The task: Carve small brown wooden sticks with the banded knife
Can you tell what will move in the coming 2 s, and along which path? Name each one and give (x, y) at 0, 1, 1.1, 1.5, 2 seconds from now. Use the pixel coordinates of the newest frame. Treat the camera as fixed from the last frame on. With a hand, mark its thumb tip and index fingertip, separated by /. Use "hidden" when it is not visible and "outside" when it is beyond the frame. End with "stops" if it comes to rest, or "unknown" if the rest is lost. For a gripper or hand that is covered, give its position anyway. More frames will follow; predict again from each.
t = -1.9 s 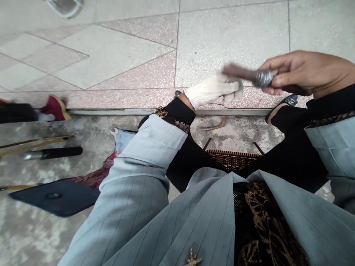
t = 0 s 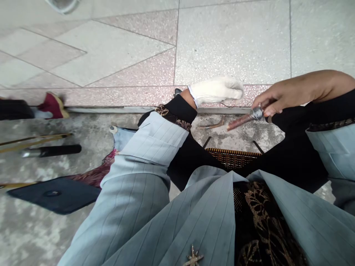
banded knife with rusty blade: (248, 117) (245, 115) (242, 111) (252, 53) (247, 87)
left hand: (243, 96)/(240, 100) (240, 101)/(240, 102) (240, 96)/(241, 99) (247, 102)/(244, 108) (242, 90)/(241, 96)
right hand: (261, 109)/(257, 103) (255, 111)/(250, 107) (256, 110)/(248, 106) (258, 71)/(261, 64) (261, 96)/(254, 92)

